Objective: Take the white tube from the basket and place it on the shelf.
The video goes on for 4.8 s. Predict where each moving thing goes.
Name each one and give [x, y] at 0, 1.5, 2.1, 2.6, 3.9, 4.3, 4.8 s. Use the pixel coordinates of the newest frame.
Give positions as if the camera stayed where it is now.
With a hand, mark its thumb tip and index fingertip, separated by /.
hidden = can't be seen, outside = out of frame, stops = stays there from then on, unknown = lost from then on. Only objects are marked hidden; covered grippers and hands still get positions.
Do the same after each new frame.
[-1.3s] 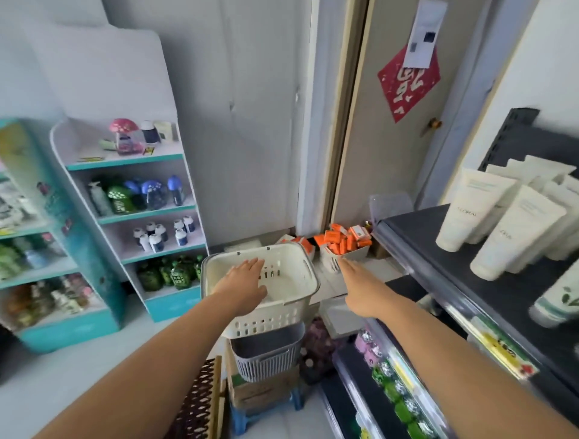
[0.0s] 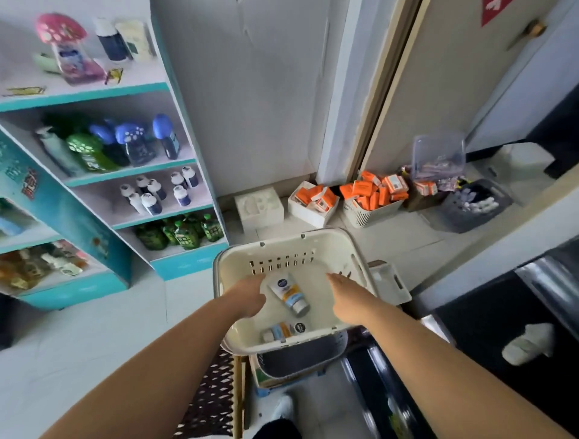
white Nivea Men tube: [284, 331] [278, 334] [293, 286] [363, 272] hidden hidden hidden
white Nivea Men tube: [289, 294] [289, 297] [321, 272] [401, 279] hidden hidden hidden
left hand: [260, 293]/[261, 271] [264, 333]/[262, 330] [298, 294]/[294, 289] [365, 284]/[367, 271] unknown
right hand: [342, 298]/[329, 268] [296, 319]/[303, 309] [307, 302]/[312, 285] [377, 302]/[391, 279] unknown

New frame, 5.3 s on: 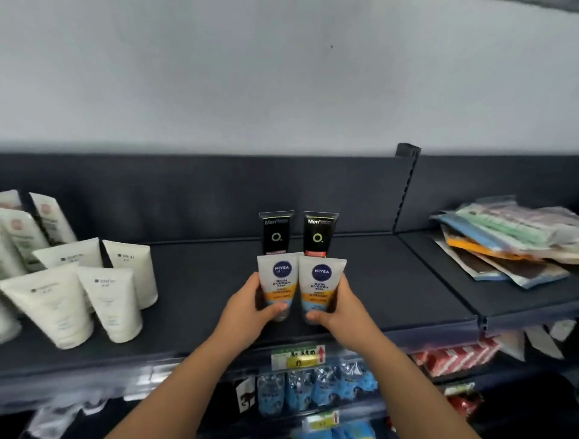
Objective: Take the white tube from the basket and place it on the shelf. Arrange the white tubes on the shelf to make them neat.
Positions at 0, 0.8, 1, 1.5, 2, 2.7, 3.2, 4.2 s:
white Nivea Men tube: [279, 283] [268, 276] [271, 277] [286, 275] [286, 275] hidden hidden hidden
left hand: [286, 305]/[280, 277] [277, 302]/[268, 284] [278, 312]/[257, 279] [153, 370]/[159, 328] outside outside outside outside
right hand: [306, 316]/[318, 274] [322, 318]/[325, 285] [332, 330]/[336, 297] [211, 377]/[229, 328] outside outside outside outside

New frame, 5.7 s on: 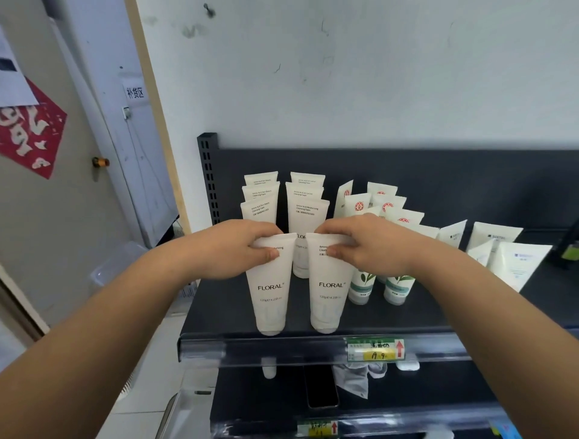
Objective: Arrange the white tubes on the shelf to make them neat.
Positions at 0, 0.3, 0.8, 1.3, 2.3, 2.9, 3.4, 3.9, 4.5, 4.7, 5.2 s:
white Floral cleanser tube: [260, 215] [260, 215] [274, 226] [282, 227] [271, 228] stops
white Floral cleanser tube: [308, 222] [308, 222] [314, 226] [319, 227] [326, 228] stops
white Floral cleanser tube: [261, 192] [261, 192] [261, 192] [261, 192] [261, 192] [274, 207] [281, 211] [279, 212] [277, 211] [272, 212] [272, 212]
white Floral cleanser tube: [304, 193] [304, 193] [304, 193] [304, 193] [304, 193] [316, 209] [323, 211] [315, 211] [318, 211] stops
white Floral cleanser tube: [261, 178] [261, 178] [261, 178] [261, 178] [261, 178] [261, 178] [261, 178] [261, 178] [261, 178] [261, 178] [264, 192]
white Floral cleanser tube: [308, 179] [308, 179] [308, 179] [308, 179] [308, 179] [308, 179] [308, 179] [308, 179] [308, 179] [308, 179] [307, 193]
left hand: [281, 250]/[288, 247] [284, 198]/[277, 195] [274, 216]/[276, 215] [279, 230]/[279, 236] [274, 191]/[270, 184] [267, 199]/[265, 207] [269, 212]/[264, 223] [266, 214]/[263, 222] [269, 216]/[271, 221] [270, 188]/[269, 188] [261, 182]/[265, 171]
right hand: [326, 246]/[311, 233] [315, 196]/[314, 190] [320, 212]/[312, 204] [330, 226]/[323, 224] [315, 187]/[308, 182] [327, 203]/[319, 196] [338, 213]/[332, 214] [330, 210]/[317, 208] [327, 210]/[319, 210] [318, 181]/[313, 185] [317, 175]/[311, 174]

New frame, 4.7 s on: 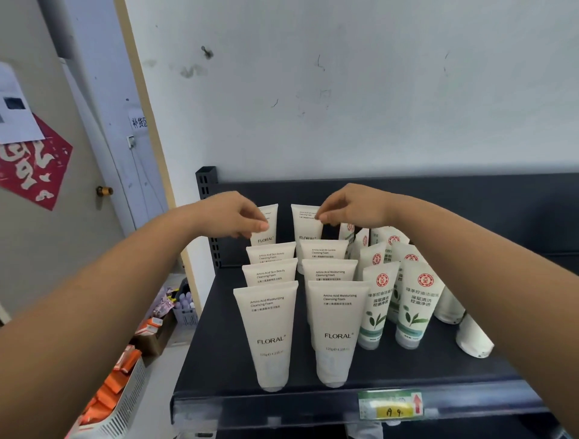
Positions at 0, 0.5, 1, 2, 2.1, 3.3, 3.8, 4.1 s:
white Floral cleanser tube: [265, 225] [266, 221] [275, 228] [281, 235] [281, 234] hidden hidden hidden
white Floral cleanser tube: [307, 224] [309, 221] [309, 229] [319, 234] stops
white tube with green leaf print: [377, 304] [377, 304] [377, 304] [377, 304] [377, 304] [393, 315] [405, 332] [403, 334]
white tube with green leaf print: [418, 304] [418, 304] [418, 304] [418, 304] [418, 304] [460, 318] [459, 331] [460, 332]
left hand: [269, 226]/[269, 225] [261, 215]/[266, 204] [266, 226]/[279, 219] [271, 236]/[280, 239] [274, 231]/[280, 231] [405, 290]/[394, 282] [412, 301]/[398, 295] [413, 304]/[403, 297]
right hand: [320, 218]/[315, 220] [318, 207]/[312, 206] [323, 221]/[315, 223] [343, 226]/[321, 235] [351, 221]/[320, 224] [446, 281]/[472, 287] [451, 295]/[444, 301] [454, 295]/[466, 308]

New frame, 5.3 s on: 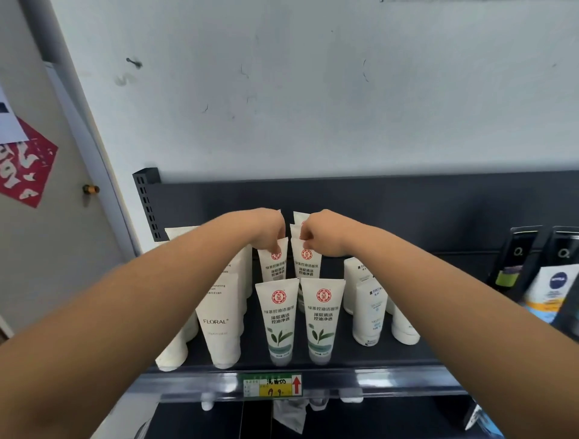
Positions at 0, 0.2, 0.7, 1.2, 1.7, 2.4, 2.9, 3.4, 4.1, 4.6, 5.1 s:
white tube with green leaf print: [274, 260] [279, 264] [278, 270] stops
white tube with green leaf print: [307, 259] [315, 262] [325, 269] stops
white tube with green leaf print: [277, 229] [277, 229] [277, 229] [277, 229] [277, 229] [277, 229] [274, 243] [280, 253] [286, 257] [282, 258] [280, 257]
white tube with green leaf print: [296, 232] [296, 232] [296, 232] [296, 232] [296, 232] [296, 232] [302, 244] [316, 253] stops
left hand: [280, 251]/[277, 244] [285, 254]/[279, 250] [287, 271]/[286, 270] [288, 272]/[292, 272] [287, 274]/[292, 275] [292, 270]/[297, 272] [278, 233]/[270, 228] [281, 248]/[285, 248] [287, 258]/[290, 258] [287, 259]/[286, 260] [275, 217]/[270, 203]
right hand: [306, 243]/[303, 241] [316, 247]/[316, 251] [323, 262]/[316, 261] [321, 266]/[316, 267] [320, 264]/[314, 267] [313, 235]/[306, 240] [310, 229]/[306, 233] [321, 242]/[317, 249] [321, 253]/[314, 255] [317, 252]/[314, 254] [311, 212]/[313, 203]

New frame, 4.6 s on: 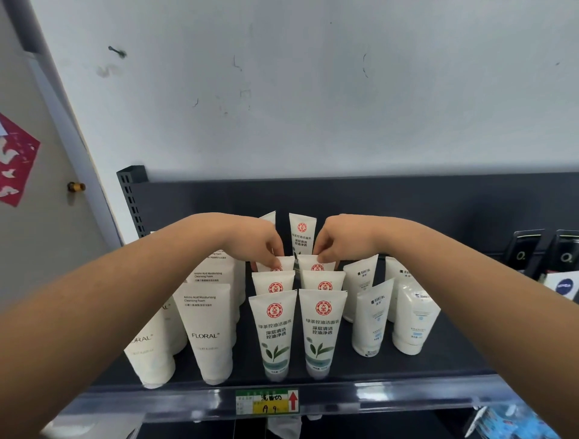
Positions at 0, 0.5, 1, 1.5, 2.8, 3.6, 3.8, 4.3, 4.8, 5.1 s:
white tube with green leaf print: [269, 218] [269, 218] [268, 230] [273, 244] [279, 249] [292, 251] [295, 252] [303, 253] stops
white tube with green leaf print: [302, 234] [302, 234] [300, 234] [312, 246] stops
short white tube with blue print: [372, 318] [372, 318] [372, 318] [372, 318] [372, 318] [372, 318] [370, 318] [380, 319] [392, 336] [392, 337]
short white tube with blue print: [414, 320] [414, 320] [414, 320] [414, 320] [414, 320] [414, 320] [415, 318] [418, 317] [440, 333] [446, 335]
left hand: [283, 265]/[281, 266] [270, 220]/[265, 204] [269, 227]/[273, 227] [272, 241]/[278, 245] [282, 251]/[279, 253] [380, 256]/[375, 246] [396, 292]/[373, 278] [396, 290]/[388, 291] [404, 305]/[398, 309] [405, 307]/[399, 306]
right hand: [314, 258]/[311, 260] [308, 214]/[309, 205] [308, 230]/[303, 226] [318, 246]/[310, 246] [312, 251]/[310, 252] [402, 242]/[395, 245] [425, 291]/[420, 288] [436, 288]/[415, 285] [458, 302]/[431, 298] [466, 306]/[443, 311]

